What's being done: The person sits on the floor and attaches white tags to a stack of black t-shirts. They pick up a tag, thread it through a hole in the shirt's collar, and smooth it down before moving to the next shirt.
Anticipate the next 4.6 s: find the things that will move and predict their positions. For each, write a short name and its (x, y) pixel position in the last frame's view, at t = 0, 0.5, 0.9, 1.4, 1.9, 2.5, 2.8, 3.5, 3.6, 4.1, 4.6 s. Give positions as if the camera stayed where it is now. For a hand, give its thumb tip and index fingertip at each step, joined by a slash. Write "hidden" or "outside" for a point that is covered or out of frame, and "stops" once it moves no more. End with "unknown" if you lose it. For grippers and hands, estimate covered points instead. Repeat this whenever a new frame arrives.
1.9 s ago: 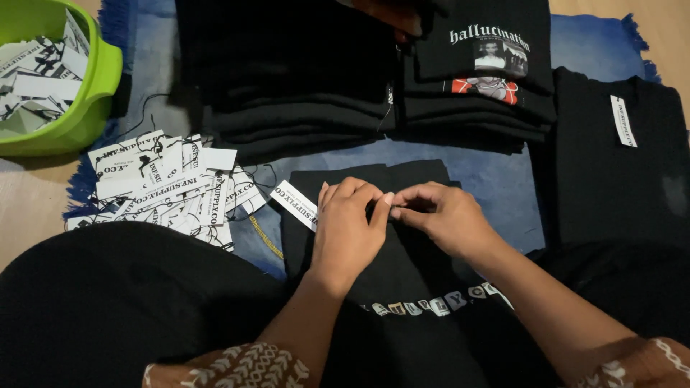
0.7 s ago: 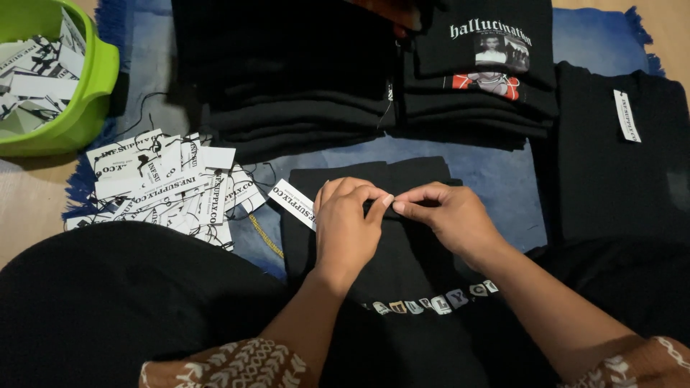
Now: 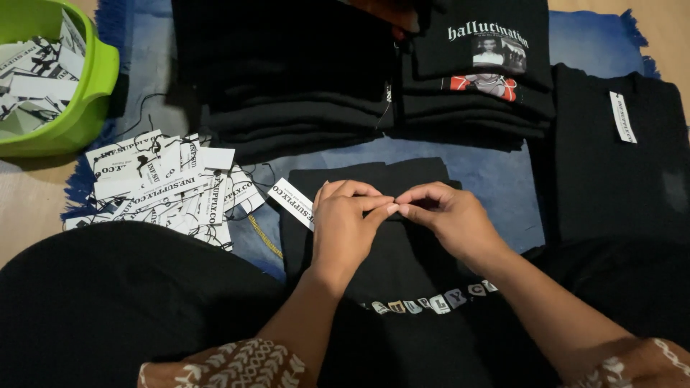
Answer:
white hang tag with black string: (295, 205) (295, 205) (296, 206) (297, 204) (297, 204) (299, 203) (296, 205) (359, 218) (364, 225) (378, 223) (400, 225)
left hand: (393, 206)/(392, 202) (392, 207)/(391, 203) (392, 207)/(388, 209) (393, 201)/(388, 205) (390, 211)/(385, 212) (390, 209)/(390, 208) (388, 211)/(388, 209) (357, 190)/(347, 170) (359, 196)/(351, 174) (364, 205)/(366, 197) (419, 253)/(400, 204)
right hand: (402, 216)/(404, 205) (400, 218)/(402, 204) (400, 216)/(401, 208) (405, 207)/(405, 206) (404, 208)/(405, 211) (410, 202)/(408, 208) (452, 180)/(442, 184) (461, 187)/(454, 201) (436, 204)/(436, 221) (419, 218)/(422, 196) (416, 226)/(411, 202)

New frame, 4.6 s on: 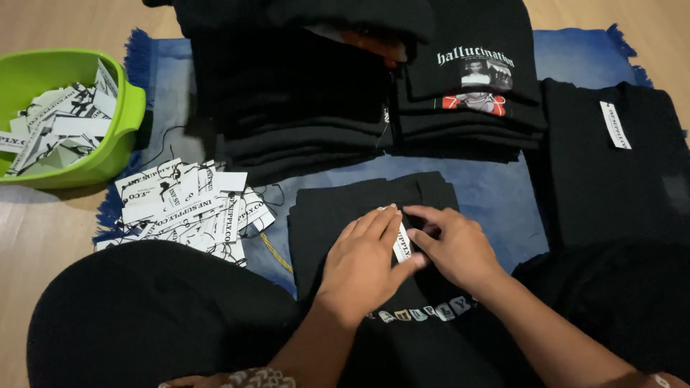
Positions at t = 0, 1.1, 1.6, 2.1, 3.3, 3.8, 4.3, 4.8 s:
white hang tag with black string: (398, 236) (382, 227) (380, 225) (379, 225) (376, 224) (377, 223) (378, 223) (387, 225)
left hand: (416, 262)/(397, 216) (400, 215)/(390, 215) (397, 214)/(389, 214) (395, 211)/(387, 214) (392, 208)/(385, 214) (392, 209)/(384, 214) (394, 208)/(386, 214) (411, 227)/(387, 215)
right hand: (414, 236)/(409, 214) (422, 229)/(400, 222) (382, 253)/(395, 239) (382, 256)/(395, 240) (375, 255)/(392, 247) (374, 260)/(402, 254) (380, 250)/(399, 253) (401, 250)/(431, 197)

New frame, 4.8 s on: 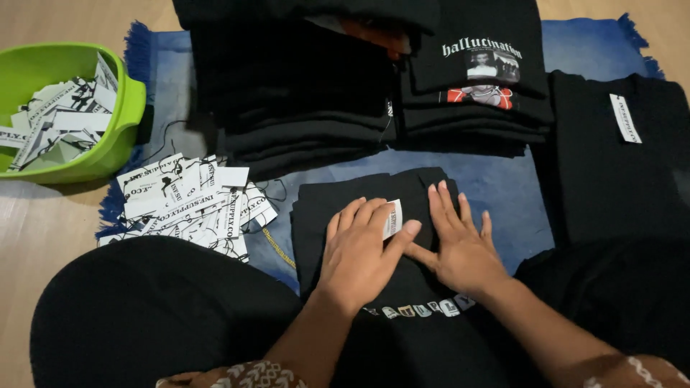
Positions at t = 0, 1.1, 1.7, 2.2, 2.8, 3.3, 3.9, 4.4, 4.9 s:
white hang tag with black string: (390, 220) (397, 217) (397, 230) (380, 206) (352, 202) (352, 202) (356, 203) (376, 219) (386, 233)
left hand: (414, 222)/(390, 210) (415, 221)/(387, 200) (401, 234)/(389, 209) (407, 223)/(408, 195) (453, 236)/(439, 243) (419, 200)/(412, 217) (371, 229)/(369, 192) (401, 228)/(383, 217) (364, 251)/(389, 201)
right hand: (404, 245)/(435, 191) (411, 247)/(408, 231) (410, 255)/(409, 228) (410, 256)/(396, 221) (403, 262)/(398, 222) (406, 268)/(396, 223) (417, 255)/(404, 216) (416, 259)/(398, 215) (411, 257)/(400, 214)

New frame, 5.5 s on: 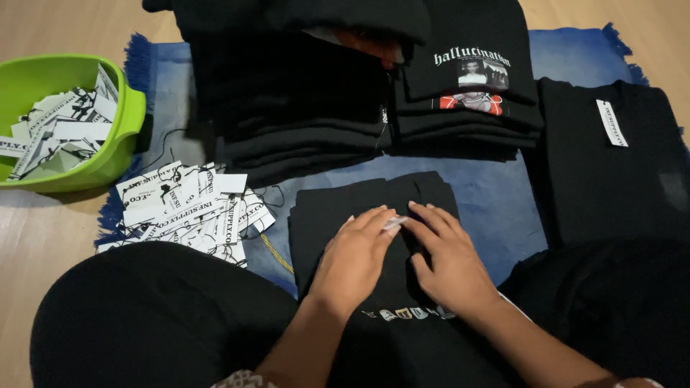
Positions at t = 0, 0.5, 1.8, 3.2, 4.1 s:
left hand: (393, 234)/(391, 212) (393, 232)/(392, 214) (389, 226)/(391, 216) (395, 221)/(390, 213) (390, 243)/(374, 200)
right hand: (419, 257)/(404, 220) (414, 263)/(401, 232) (392, 250)/(401, 243) (388, 246)/(398, 243) (409, 231)/(421, 198)

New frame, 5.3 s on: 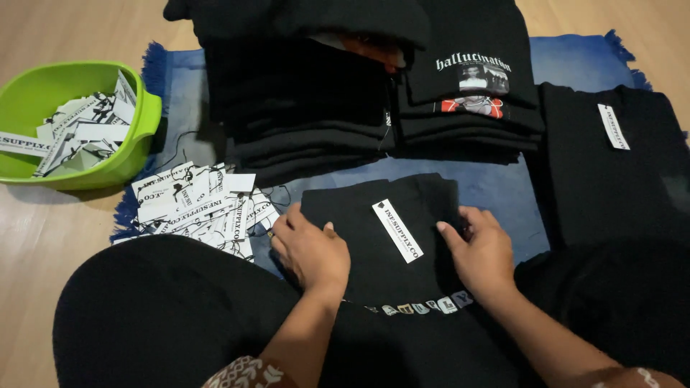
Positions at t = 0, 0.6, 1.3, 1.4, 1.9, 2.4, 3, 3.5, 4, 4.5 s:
white hang tag with black string: (398, 231) (398, 231) (398, 231) (398, 231) (398, 231) (398, 231) (398, 231) (401, 202) (391, 186) (392, 184)
folded black t-shirt with cut-out letter print: (397, 287) (399, 286) (396, 288) (398, 289) (405, 284) (404, 270) stops
left hand: (324, 226)/(297, 207) (316, 221)/(297, 220) (319, 214)/(299, 219) (316, 215)/(297, 217) (333, 209)/(321, 197) (330, 199)/(292, 190) (392, 223)/(377, 186) (408, 235)/(399, 202) (391, 207)/(394, 193) (393, 206)/(394, 192)
right hand: (440, 229)/(457, 217) (440, 229)/(462, 211) (442, 224)/(456, 212) (440, 226)/(451, 212) (433, 226)/(457, 213) (447, 217)/(469, 196) (434, 241)/(426, 202) (434, 244)/(409, 209) (419, 250)/(406, 197) (419, 248)/(406, 204)

